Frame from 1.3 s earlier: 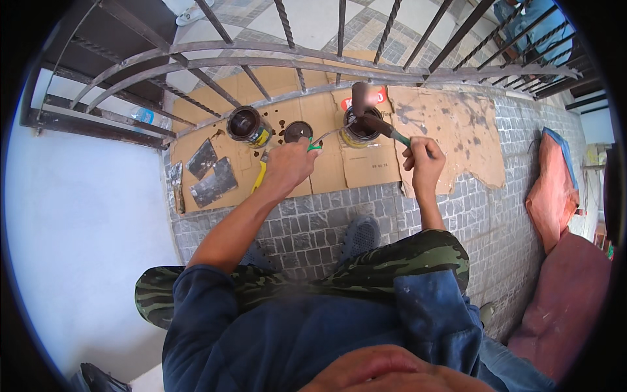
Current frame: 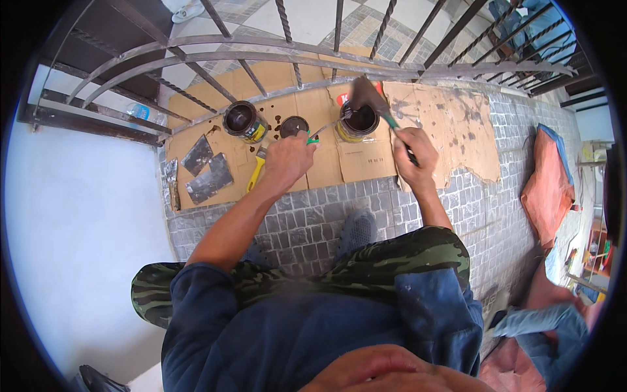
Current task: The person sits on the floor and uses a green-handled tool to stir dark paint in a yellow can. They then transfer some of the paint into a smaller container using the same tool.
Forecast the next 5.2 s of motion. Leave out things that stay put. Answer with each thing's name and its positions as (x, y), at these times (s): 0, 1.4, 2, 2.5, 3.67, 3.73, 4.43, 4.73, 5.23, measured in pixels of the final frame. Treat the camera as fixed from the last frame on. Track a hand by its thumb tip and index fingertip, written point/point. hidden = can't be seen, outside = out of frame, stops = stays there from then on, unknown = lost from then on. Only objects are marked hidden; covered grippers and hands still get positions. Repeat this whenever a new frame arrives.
paintbrush with dark green handle: (389, 119) (376, 127) (390, 116) (380, 130) (393, 126) (393, 127) (390, 131) (390, 133) (382, 134)
right hand: (400, 140)/(401, 132) (386, 136)/(384, 131) (398, 130)/(398, 124) (389, 146)/(387, 139) (408, 141)/(405, 135) (409, 142)/(405, 136) (404, 145)/(403, 139) (403, 148)/(402, 142) (404, 161)/(393, 151)

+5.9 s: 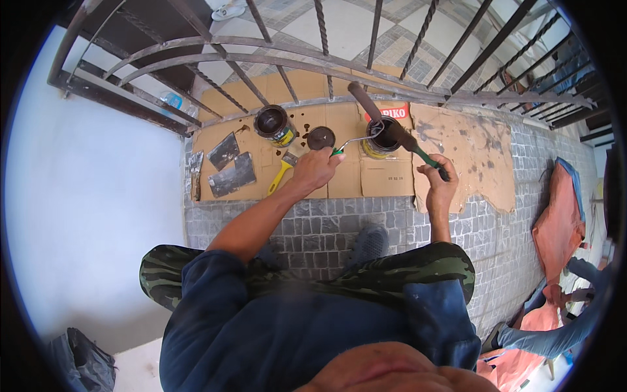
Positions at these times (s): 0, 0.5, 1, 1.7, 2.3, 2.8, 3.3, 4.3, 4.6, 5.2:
small paint roller with green handle: (353, 139) (362, 143) (361, 150) (361, 147) (365, 153) (362, 150) (356, 145) (355, 149) stops
paintbrush with dark green handle: (416, 150) (429, 151) (436, 152) (431, 154) (427, 155) (423, 152) (403, 139) (405, 133) (399, 136) (396, 138)
left hand: (342, 157)/(326, 161) (349, 156)/(336, 165) (357, 151)/(353, 166) (357, 159)/(344, 162) (360, 161)/(346, 170) (357, 160)/(344, 170) (354, 157)/(339, 163) (352, 160)/(337, 167) stops
right hand: (427, 165)/(430, 157) (439, 164)/(440, 157) (449, 165)/(450, 158) (440, 165)/(441, 159) (434, 164)/(437, 157) (429, 160)/(431, 154) (408, 141)/(410, 136) (412, 135)/(413, 136) (403, 137)/(404, 136) (401, 136)/(404, 139)

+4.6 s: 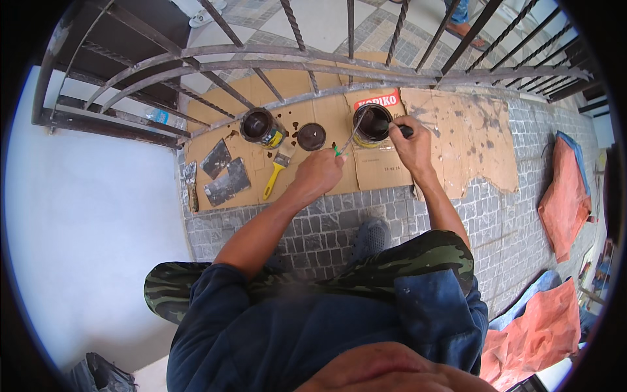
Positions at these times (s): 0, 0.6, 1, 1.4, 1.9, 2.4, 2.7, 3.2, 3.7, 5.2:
paintbrush with dark green handle: (389, 126) (387, 128) (396, 125) (393, 129) (392, 127) (376, 122) (387, 130) (383, 126) (381, 119) (381, 121)
right hand: (393, 126)/(395, 125) (392, 125)/(395, 128) (401, 127)/(402, 129) (393, 125)/(396, 128) (394, 123)/(398, 126) (374, 122)/(380, 121) (386, 127)/(391, 127) (384, 124)/(390, 125) (380, 122)/(387, 123) (377, 120)/(381, 120)

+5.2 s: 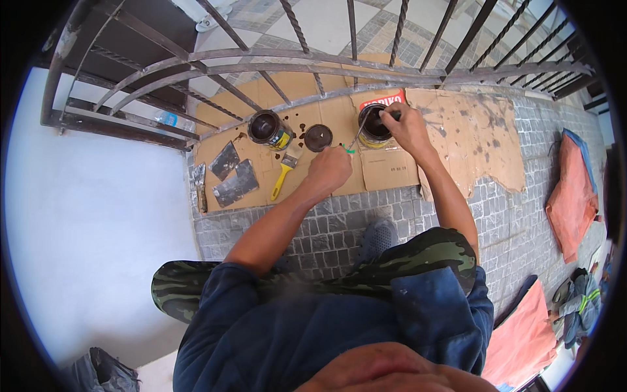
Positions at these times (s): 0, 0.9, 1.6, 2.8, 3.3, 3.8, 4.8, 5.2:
paintbrush with dark green handle: (386, 118) (391, 124) (388, 120) (390, 127) (390, 124) (399, 122) (414, 120) (419, 124)
right hand: (382, 117)/(387, 117) (393, 118)/(396, 121) (384, 115)/(389, 117) (395, 121)/(398, 125) (395, 119)/(396, 124) (411, 118)/(410, 118) (433, 125)/(428, 121) (432, 123)/(430, 119)

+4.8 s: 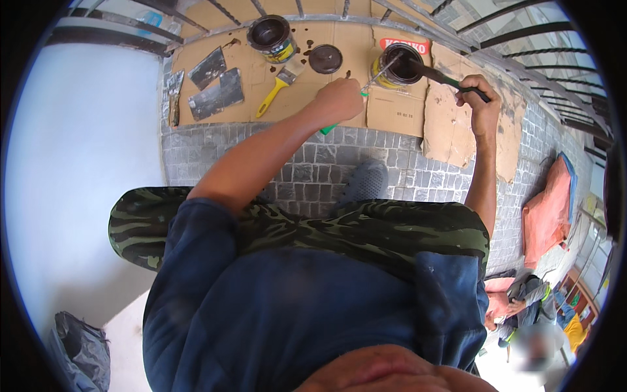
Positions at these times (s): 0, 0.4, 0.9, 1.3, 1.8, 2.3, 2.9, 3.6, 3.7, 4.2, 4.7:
small paint roller with green handle: (368, 87) (366, 87) (363, 88) (364, 86) (365, 83) (372, 91) (374, 94) (374, 93) (374, 94) (383, 96) (387, 101)
paintbrush with dark green handle: (444, 79) (443, 85) (424, 85) (432, 88) (450, 89) (450, 84) (439, 84) (439, 82) (441, 87) (376, 97) (361, 78)
left hand: (362, 99)/(348, 99) (363, 100)/(346, 100) (362, 100)/(344, 106) (360, 95)/(349, 107) (362, 89)/(349, 100) (370, 98)/(360, 110) (373, 102)/(364, 115) (374, 102)/(365, 115) (374, 102)/(367, 115) (381, 102)/(379, 114) (387, 113)/(385, 119)
right hand: (462, 92)/(458, 86) (460, 89)/(458, 85) (443, 108)/(436, 98) (453, 116)/(444, 104) (468, 95)/(465, 91) (470, 87)/(467, 96) (450, 92)/(451, 90) (461, 109)/(454, 96) (459, 103)/(455, 94) (394, 113)/(393, 110) (392, 123)/(391, 111)

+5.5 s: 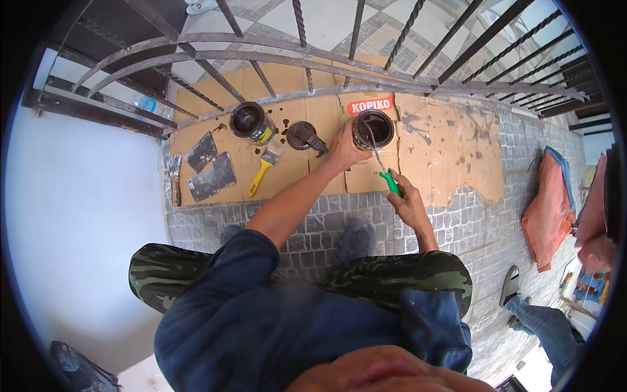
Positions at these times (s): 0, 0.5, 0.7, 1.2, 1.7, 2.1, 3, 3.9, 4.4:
small paint roller with green handle: (380, 164) (378, 164) (381, 175) (390, 174) (373, 180) (382, 169) (376, 168) (400, 174) (392, 176)
left hand: (372, 153)/(357, 116) (369, 153)/(356, 117) (366, 153)/(355, 119) (369, 153)/(363, 118) (361, 146)/(360, 109) (361, 142)/(355, 107) (364, 150)/(350, 114) (366, 153)/(356, 116) (369, 153)/(358, 116)
right hand: (387, 192)/(391, 171) (382, 195)/(388, 177) (385, 199)/(391, 178) (390, 200)/(394, 187) (367, 205)/(374, 193) (379, 196)/(386, 183) (380, 197)/(384, 179) (398, 204)/(403, 184) (393, 203)/(399, 182)

